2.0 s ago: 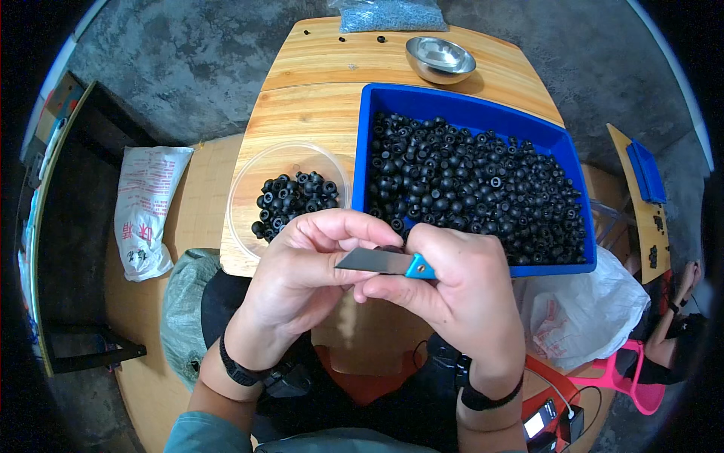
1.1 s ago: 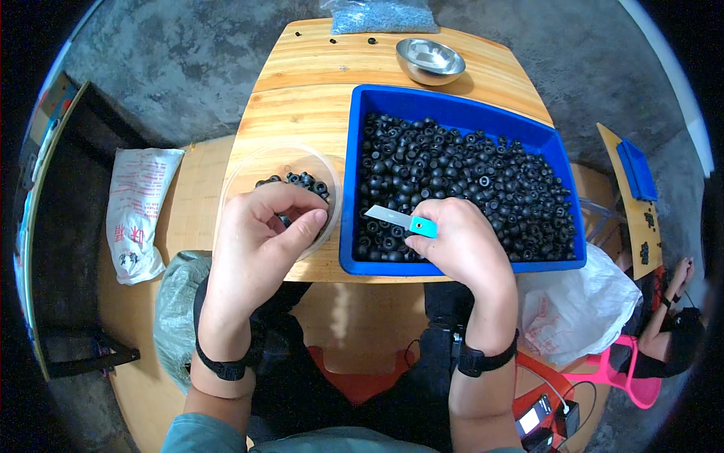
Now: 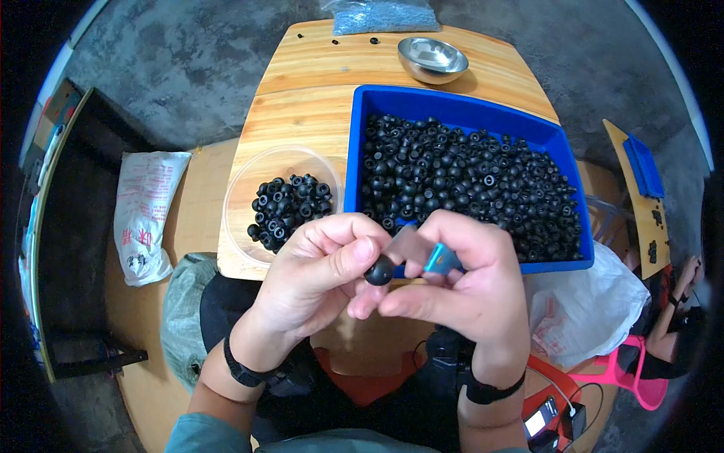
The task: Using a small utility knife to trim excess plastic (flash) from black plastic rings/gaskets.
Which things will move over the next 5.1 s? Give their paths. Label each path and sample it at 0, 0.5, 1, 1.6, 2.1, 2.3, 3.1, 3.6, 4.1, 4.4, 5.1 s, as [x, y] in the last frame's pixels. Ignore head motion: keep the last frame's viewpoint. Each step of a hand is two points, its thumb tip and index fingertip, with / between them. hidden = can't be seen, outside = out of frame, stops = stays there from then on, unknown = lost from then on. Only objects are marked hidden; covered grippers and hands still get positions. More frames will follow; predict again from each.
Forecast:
utility knife with turquoise handle: [438, 258] [417, 270] [406, 276] [418, 269] [453, 238] [489, 208] [412, 211] [439, 199] [437, 272] [424, 270] [420, 276]
black plastic ring: [379, 271] [382, 278] [382, 268] [381, 277] [340, 237] hidden hidden hidden hidden hidden hidden
black plastic ring: hidden hidden hidden hidden hidden hidden hidden [398, 210] [389, 282] stops
left hand: [364, 246]/[386, 248] [368, 254]/[381, 255] [366, 240]/[375, 253] [364, 242]/[379, 256] [327, 207]/[337, 219] [291, 187]/[288, 192] [343, 224]/[337, 221] [367, 240]/[365, 214] [377, 274]/[391, 289] [371, 262]/[381, 291] [366, 278]/[392, 284]
right hand: [381, 305]/[417, 279] [365, 306]/[422, 280] [359, 302]/[408, 278] [370, 310]/[426, 276] [401, 262]/[449, 254] [455, 213]/[482, 225] [397, 225]/[417, 219] [388, 214]/[406, 211] [373, 313]/[409, 275] [362, 319]/[419, 282] [357, 320]/[411, 288]

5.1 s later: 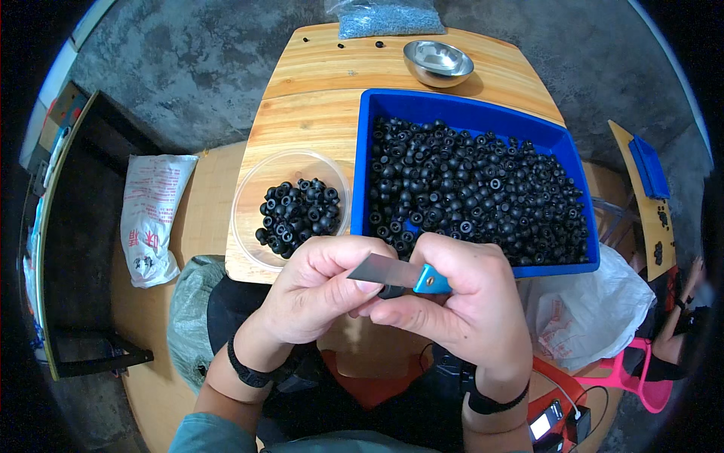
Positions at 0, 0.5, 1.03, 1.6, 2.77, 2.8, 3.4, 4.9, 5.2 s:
utility knife with turquoise handle: [427, 280] [423, 280] [515, 196] [481, 244] [429, 270] [430, 271] [517, 205] [436, 270] [435, 273]
black plastic ring: [391, 288] [390, 269] hidden hidden hidden hidden hidden hidden hidden
black plastic ring: hidden hidden hidden [433, 250] [401, 277] [402, 276] [353, 242] hidden hidden
left hand: [374, 281]/[399, 287] [376, 273]/[399, 283] [315, 211]/[304, 218] [392, 252]/[408, 239] [378, 275]/[400, 266] [378, 274]/[401, 263] [353, 244]/[354, 233] [390, 283]/[402, 257] [390, 283]/[402, 257]
right hand: [364, 323]/[417, 292] [373, 307]/[424, 284] [487, 194]/[499, 207] [428, 280]/[426, 234] [381, 303]/[432, 275] [380, 302]/[431, 275] [484, 197]/[495, 208] [385, 310]/[436, 276] [386, 309]/[436, 278]

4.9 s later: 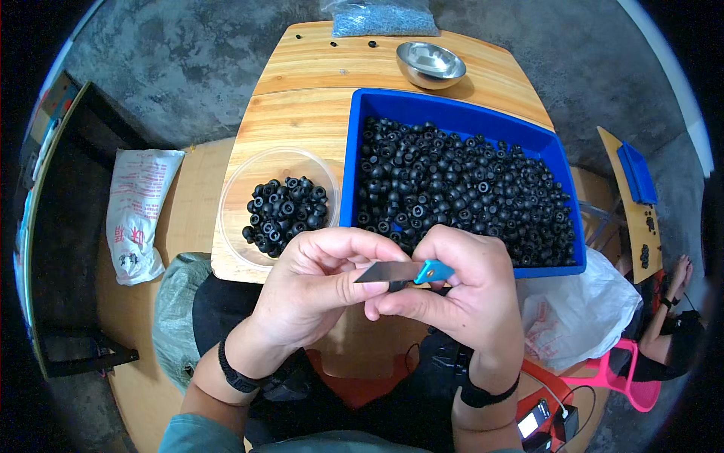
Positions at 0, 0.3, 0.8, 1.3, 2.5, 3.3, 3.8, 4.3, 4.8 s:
utility knife with turquoise handle: [428, 272] [426, 274] [423, 275] [447, 266] [447, 243] [420, 277] [406, 280] [435, 266] [459, 222]
black plastic ring: [394, 282] [395, 283] [394, 282] [383, 266] hidden hidden hidden hidden hidden
black plastic ring: hidden hidden hidden hidden [407, 269] [388, 286] [381, 266] [381, 270] hidden
left hand: [382, 285]/[393, 258] [382, 285]/[393, 258] [378, 284]/[393, 258] [370, 268]/[394, 246] [398, 289]/[413, 253] [370, 285]/[389, 251] [363, 268]/[383, 240] [366, 268]/[384, 243] [310, 216]/[312, 196]
right hand: [376, 312]/[427, 278] [377, 311]/[427, 280] [375, 307]/[428, 282] [384, 314]/[434, 280] [429, 271]/[408, 264] [363, 313]/[415, 288] [355, 301]/[414, 282] [386, 280]/[411, 274] [437, 232]/[460, 235]

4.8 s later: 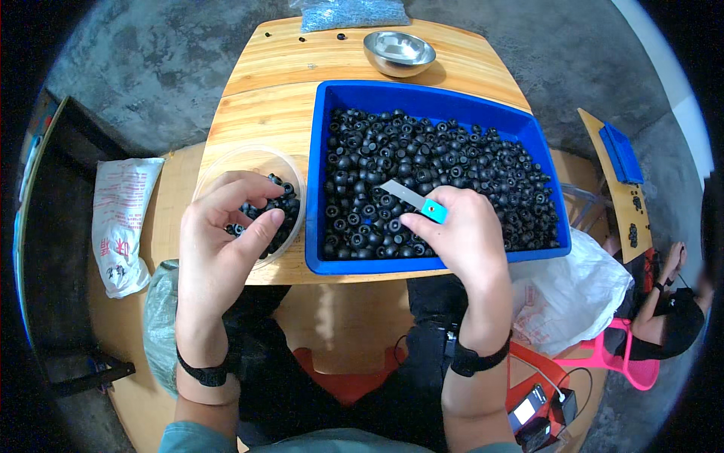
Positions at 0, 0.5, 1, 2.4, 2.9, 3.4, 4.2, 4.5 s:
utility knife with turquoise handle: [431, 210] [425, 213] [400, 260] [481, 191] [395, 196] [402, 248] [378, 262] [371, 261]
black plastic ring: hidden hidden [350, 262] [280, 207] hidden hidden hidden hidden
black plastic ring: hidden hidden hidden hidden hidden [338, 245] [344, 268] [340, 266]
left hand: [274, 214]/[276, 193] [334, 239]/[335, 230] [335, 250]/[357, 234] [270, 206]/[275, 191] [285, 211]/[287, 199] [321, 248]/[337, 225] [321, 264]/[342, 234] [318, 263]/[339, 234]
right hand: [408, 221]/[434, 223] [385, 235]/[407, 218] [333, 293]/[371, 243] [435, 188]/[453, 212] [388, 210]/[401, 201] [347, 269]/[367, 232] [329, 295]/[384, 268] [323, 291]/[379, 268]

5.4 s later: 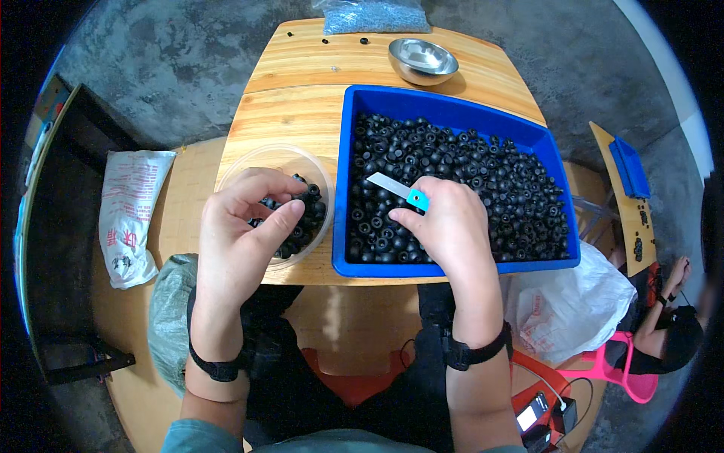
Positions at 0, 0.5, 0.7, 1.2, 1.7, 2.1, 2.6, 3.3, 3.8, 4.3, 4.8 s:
utility knife with turquoise handle: [415, 198] [436, 254] [441, 247] [433, 278] [431, 280] [431, 285] [445, 274] [477, 200] [446, 220] [438, 275] [423, 279]
black plastic ring: hidden [385, 257] [386, 264] [405, 282] [404, 287] [407, 289] [408, 284] hidden hidden hidden hidden
black plastic ring: hidden hidden hidden hidden hidden hidden hidden hidden [415, 229] [397, 279] [397, 284]
left hand: [299, 207]/[301, 191] [376, 264]/[386, 234] [376, 268]/[391, 240] [391, 276]/[405, 249] [385, 285]/[403, 251] [385, 288]/[405, 256] [396, 280]/[414, 263] [290, 205]/[297, 187] [371, 251]/[379, 223] [381, 272]/[398, 254] [381, 279]/[395, 253]
right hand: [403, 213]/[420, 203] [387, 277]/[397, 259] [399, 281]/[417, 258] [393, 311]/[435, 292] [393, 313]/[437, 296] [392, 312]/[437, 298] [398, 313]/[437, 292] [454, 204]/[463, 202] [413, 238]/[424, 231] [390, 314]/[425, 294] [382, 311]/[430, 292]

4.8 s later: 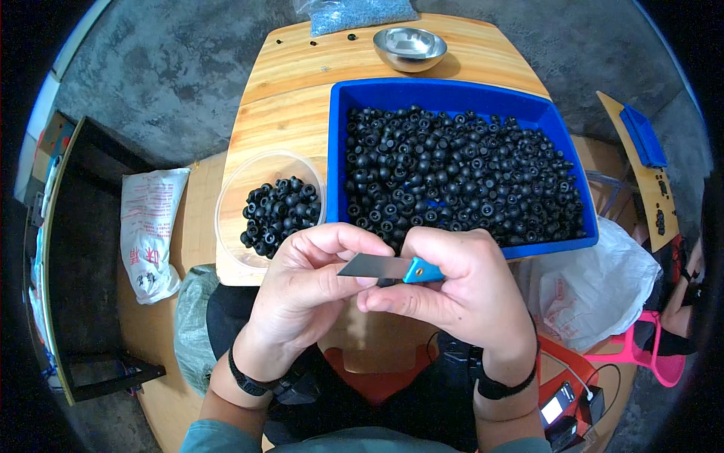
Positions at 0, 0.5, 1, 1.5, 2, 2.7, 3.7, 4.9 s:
utility knife with turquoise handle: [416, 271] [413, 272] [479, 196] [416, 188] [428, 257] [407, 268] [413, 187] [425, 229]
black plastic ring: [387, 277] [388, 259] [326, 225] hidden hidden hidden hidden hidden
left hand: [368, 273]/[383, 245] [362, 261]/[378, 241] [313, 225]/[315, 206] [319, 215]/[320, 205] [363, 268]/[377, 239] [357, 271]/[377, 241] [290, 202]/[290, 193] [366, 265]/[375, 214]
right hand: [371, 306]/[428, 284] [366, 300]/[423, 277] [438, 195]/[443, 205] [403, 214]/[421, 200] [372, 298]/[419, 266] [358, 298]/[415, 276] [405, 205]/[419, 192] [380, 265]/[377, 236]

